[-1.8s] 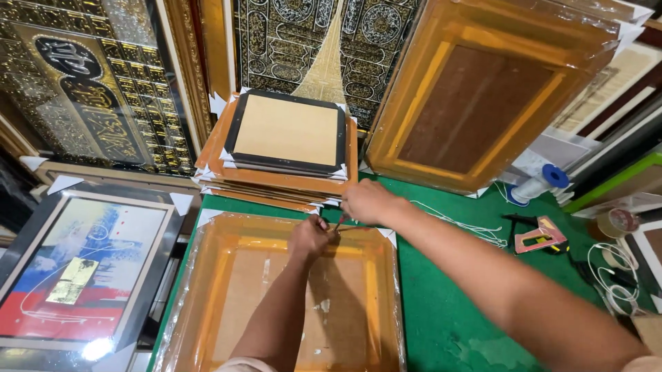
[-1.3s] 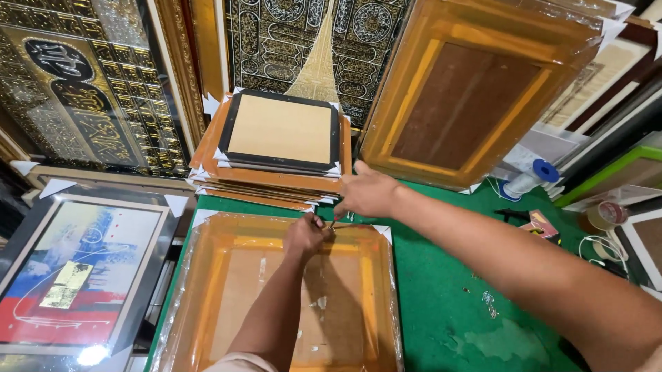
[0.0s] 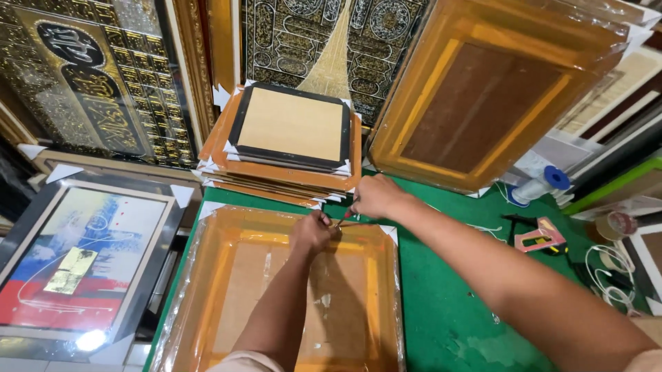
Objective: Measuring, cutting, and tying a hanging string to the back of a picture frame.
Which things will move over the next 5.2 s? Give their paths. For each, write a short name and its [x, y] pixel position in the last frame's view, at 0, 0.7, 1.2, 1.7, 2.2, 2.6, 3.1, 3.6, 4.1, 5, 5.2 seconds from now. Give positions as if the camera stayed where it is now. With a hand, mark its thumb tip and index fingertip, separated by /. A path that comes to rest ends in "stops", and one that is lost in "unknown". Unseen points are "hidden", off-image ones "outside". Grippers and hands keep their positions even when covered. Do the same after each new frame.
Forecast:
right hand: [351, 212]/[353, 208] [353, 205]/[354, 206] [354, 214]/[358, 215] [348, 208]/[359, 199] [349, 207]/[351, 211] [358, 205]/[359, 212] [343, 198]/[351, 200] [344, 214]/[350, 213] [362, 208]/[350, 197] [351, 218]/[360, 218] [351, 202]/[354, 206]

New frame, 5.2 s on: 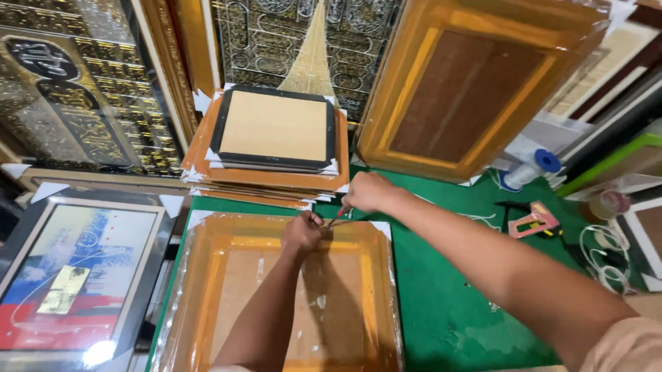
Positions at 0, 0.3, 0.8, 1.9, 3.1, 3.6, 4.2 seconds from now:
red and black screwdriver: [341, 212] [350, 211] [337, 214] [342, 213] [333, 215] [351, 229] [436, 285]
left hand: [319, 231]/[323, 227] [321, 234]/[327, 229] [321, 231]/[323, 226] [322, 233]/[324, 228] [341, 264]/[333, 233] [334, 274]/[329, 237] [253, 302]/[230, 271]
right hand: [341, 203]/[344, 207] [365, 213]/[356, 200] [339, 205]/[340, 206] [358, 209]/[341, 203] [329, 213]/[328, 213] [370, 219]/[379, 242] [443, 315]/[451, 295]

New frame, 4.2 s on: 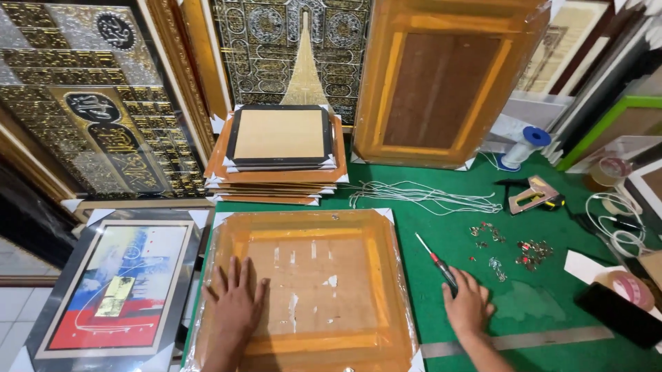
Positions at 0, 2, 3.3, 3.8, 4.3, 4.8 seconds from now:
white hanging string: hidden [469, 180] [342, 236] [343, 264] [370, 254] [365, 273]
right hand: [445, 286]/[450, 267] [507, 172]/[504, 172] [442, 224]/[438, 225] [392, 225]/[392, 220] [321, 241]/[318, 242] [332, 245]/[327, 237]

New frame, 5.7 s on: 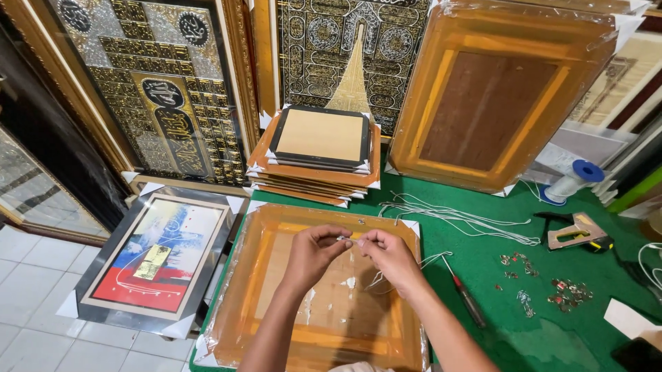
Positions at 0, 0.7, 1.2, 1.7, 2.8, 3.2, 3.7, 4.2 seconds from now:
red and black screwdriver: [462, 289] [462, 289] [462, 289] [462, 289] [462, 289] [458, 279] [404, 248] [362, 237]
white hanging string: [376, 279] [375, 276] [365, 244] [361, 224] [380, 240] [398, 264] stops
left hand: [351, 247]/[352, 232] [341, 247]/[335, 240] [351, 226]/[356, 221] [361, 223]/[365, 220] [363, 223]/[364, 221] [363, 219]/[362, 206] [401, 254]/[397, 256] [357, 244]/[360, 242]
right hand: [359, 244]/[356, 243] [366, 247]/[366, 247] [381, 223]/[380, 229] [374, 216]/[369, 221] [377, 228]/[379, 227] [446, 271]/[456, 263] [414, 237]/[410, 238] [394, 222]/[386, 209]

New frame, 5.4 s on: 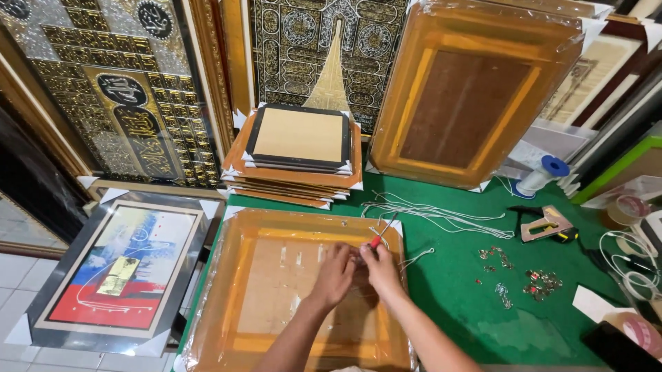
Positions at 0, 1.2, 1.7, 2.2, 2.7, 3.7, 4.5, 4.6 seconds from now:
red and black screwdriver: [375, 243] [363, 245] [362, 246] [360, 245] [360, 244] [358, 244] [434, 250] [442, 255]
left hand: [353, 254]/[356, 248] [350, 258]/[340, 225] [350, 259]/[340, 224] [342, 226]/[343, 219] [343, 220]/[340, 225] [345, 224]/[341, 225] [341, 220]/[342, 220] [341, 221]/[343, 221]
right hand: [359, 247]/[362, 242] [364, 248]/[362, 241] [362, 246]/[359, 240] [361, 248]/[357, 238] [361, 247]/[358, 238] [359, 247]/[357, 238] [424, 256]/[429, 250] [436, 264]/[442, 256]

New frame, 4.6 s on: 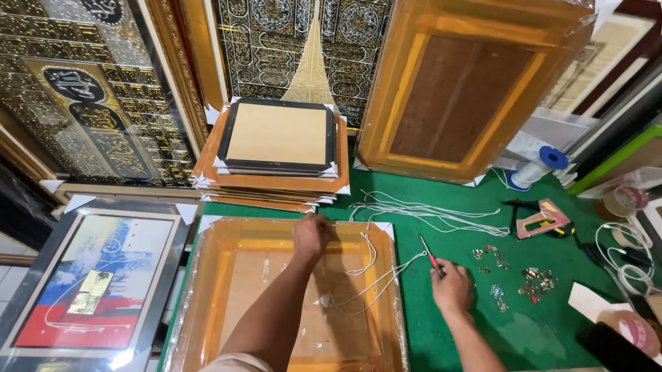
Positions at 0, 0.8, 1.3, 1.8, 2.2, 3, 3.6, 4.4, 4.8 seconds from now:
white hanging string: [365, 283] [359, 278] [356, 278] [350, 279] [347, 274] stops
right hand: [428, 271]/[434, 261] [368, 239]/[371, 238] [364, 244]/[367, 242] [340, 235]/[342, 235] [336, 234]/[338, 234] stops

